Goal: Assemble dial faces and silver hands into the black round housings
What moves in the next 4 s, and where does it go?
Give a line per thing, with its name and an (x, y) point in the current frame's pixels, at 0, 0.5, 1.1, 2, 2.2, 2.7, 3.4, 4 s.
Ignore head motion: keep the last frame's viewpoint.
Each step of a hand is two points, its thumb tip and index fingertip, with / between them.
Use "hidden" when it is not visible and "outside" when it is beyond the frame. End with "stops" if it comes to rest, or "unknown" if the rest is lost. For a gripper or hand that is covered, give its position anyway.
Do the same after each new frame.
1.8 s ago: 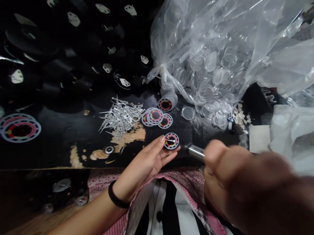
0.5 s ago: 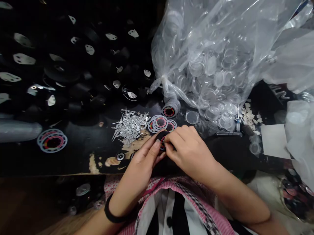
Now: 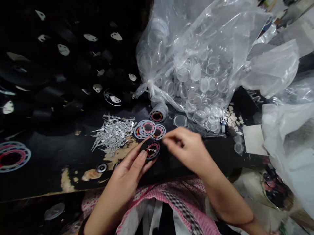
black round housing with dial and pointer: (151, 149) (152, 146) (143, 157) hidden hidden hidden hidden hidden
clear round plastic cover: (181, 121) (165, 142) (143, 160) hidden hidden hidden hidden hidden
black round housing: hidden hidden hidden (44, 120) (38, 121) (114, 148) (112, 153) (134, 146)
red and blue dial face: hidden hidden hidden hidden hidden hidden (151, 126) (137, 148)
left hand: (147, 149)/(149, 139) (141, 142)/(152, 141) (149, 160)/(149, 145) (61, 125)/(36, 100) (56, 129)/(47, 118) (90, 156)/(104, 142) (93, 146)/(119, 140) (128, 146)/(135, 135)
right hand: (166, 136)/(163, 137) (167, 137)/(161, 129) (142, 139)/(146, 153) (126, 159)/(130, 168) (128, 160)/(132, 167) (120, 158)/(108, 147) (152, 130)/(144, 120) (140, 142)/(138, 138)

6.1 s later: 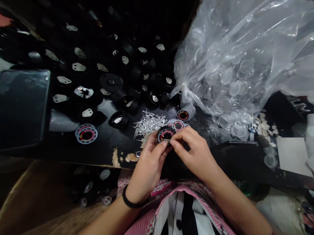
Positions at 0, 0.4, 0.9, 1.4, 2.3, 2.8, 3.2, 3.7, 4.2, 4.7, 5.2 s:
small metal hammer: (243, 143) (243, 143) (243, 143) (243, 143) (203, 154) (201, 146) (236, 139) (243, 140) stops
black round housing: (166, 136) (170, 138) (168, 144) (179, 147) (188, 148) (189, 147) (186, 147) (183, 142) (173, 138) (171, 142) (176, 132)
red and blue dial face: (166, 136) (170, 140) (175, 144) (179, 147) (188, 148) (189, 147) (186, 147) (183, 143) (173, 138) (171, 142) (176, 132)
silver pointer hand: (168, 140) (171, 143) (169, 152) (178, 146) (188, 148) (189, 146) (185, 147) (184, 143) (177, 142) (171, 142) (176, 132)
clear round plastic cover: hidden hidden hidden hidden hidden hidden hidden hidden hidden (226, 103) (189, 117)
left hand: (167, 138)/(163, 131) (171, 143)/(169, 136) (169, 150)/(169, 141) (175, 142)/(182, 143) (185, 145)/(186, 145) (186, 145)/(188, 145) (180, 142)/(183, 140) (179, 140)/(180, 134) (172, 135)/(172, 133) (175, 138)/(170, 133) (168, 132)/(175, 130)
right hand: (172, 141)/(172, 145) (176, 143)/(177, 148) (175, 150)/(178, 158) (266, 138)/(257, 134) (190, 151)/(192, 161) (217, 154)/(210, 168) (254, 139)/(249, 139) (199, 147)/(194, 146) (177, 136)/(176, 139) (224, 106)/(223, 96) (195, 115)/(193, 113)

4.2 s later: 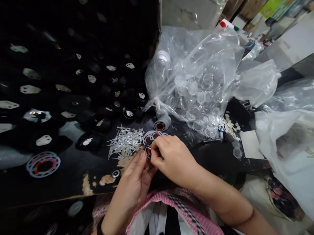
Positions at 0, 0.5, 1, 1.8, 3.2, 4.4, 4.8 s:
black round housing: (150, 151) (148, 155) (153, 145) (156, 154) hidden hidden hidden
red and blue dial face: (149, 151) (148, 155) (153, 145) (156, 158) hidden hidden hidden
silver pointer hand: (154, 155) (147, 155) (153, 145) hidden hidden hidden hidden
clear round plastic cover: hidden (196, 111) (163, 129) (156, 159) hidden hidden hidden
black round housing: hidden hidden hidden hidden (116, 172) (141, 149) (144, 147)
red and blue dial face: hidden hidden hidden hidden (156, 139) (159, 139) (163, 136)
left hand: (148, 149)/(149, 146) (151, 151)/(147, 147) (145, 146)/(152, 143) (161, 160)/(156, 144) (121, 172)/(127, 156) (127, 145)/(142, 140) (133, 144)/(146, 138)
right hand: (153, 149)/(152, 151) (195, 114)/(193, 106) (168, 126)/(167, 124) (159, 132)/(158, 147) (159, 145)/(151, 142) (158, 139)/(160, 137) (166, 134)/(165, 135)

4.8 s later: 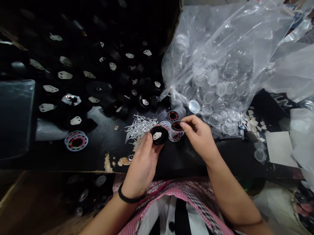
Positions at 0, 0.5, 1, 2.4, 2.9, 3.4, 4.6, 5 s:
black round housing: (158, 135) (164, 138) (164, 143) (129, 151) (124, 144) (129, 150) (164, 142) (163, 145)
red and blue dial face: (178, 127) (167, 140) (164, 144) (129, 151) (124, 144) (129, 150) (165, 143) (164, 148)
left hand: (149, 130)/(161, 127) (161, 138)/(165, 129) (167, 146)/(168, 135) (127, 149)/(130, 145) (121, 142)/(128, 134) (120, 149)/(129, 139) (167, 146)/(165, 135) (165, 150)/(162, 141)
right hand: (181, 124)/(180, 125) (166, 135)/(173, 134) (168, 141)/(173, 138) (152, 139)/(153, 138) (151, 141)/(151, 140) (155, 144)/(153, 146) (171, 144)/(173, 151) (164, 150)/(171, 159)

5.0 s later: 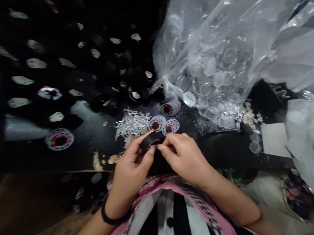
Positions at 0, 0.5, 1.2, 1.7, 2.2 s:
small metal hammer: (228, 132) (218, 132) (187, 147) (215, 137) (224, 135)
black round housing: (153, 142) (173, 146) (173, 146) (172, 145) (160, 140)
red and blue dial face: (155, 144) (173, 146) (173, 146) (172, 145) (160, 141)
silver pointer hand: (155, 146) (173, 146) (173, 146) (172, 146) (160, 142)
left hand: (156, 147)/(152, 137) (168, 143)/(174, 145) (170, 144)/(173, 143) (167, 144)/(173, 143) (153, 140)/(159, 131)
right hand: (154, 147)/(163, 156) (226, 127)/(223, 127) (184, 156)/(182, 168) (231, 133)/(218, 134) (206, 146)/(201, 140)

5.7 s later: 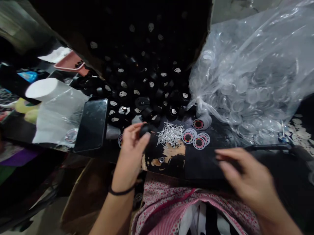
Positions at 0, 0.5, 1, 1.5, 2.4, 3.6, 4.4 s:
black round housing: (146, 131) (181, 159) (177, 148) (185, 147) (187, 155) (160, 148) (186, 148)
red and blue dial face: hidden hidden (195, 147) (195, 148) (188, 158) (160, 148) (187, 149)
left hand: (150, 134)/(145, 124) (176, 154)/(176, 148) (168, 142)/(178, 141) (178, 145)/(182, 138) (189, 157)/(188, 148) (159, 146)/(161, 144) (188, 152)/(185, 143)
right hand: (228, 164)/(220, 152) (190, 158)/(185, 146) (200, 146)/(193, 141) (199, 144)/(194, 142) (192, 154)/(193, 150) (172, 148)/(176, 146) (193, 151)/(194, 156)

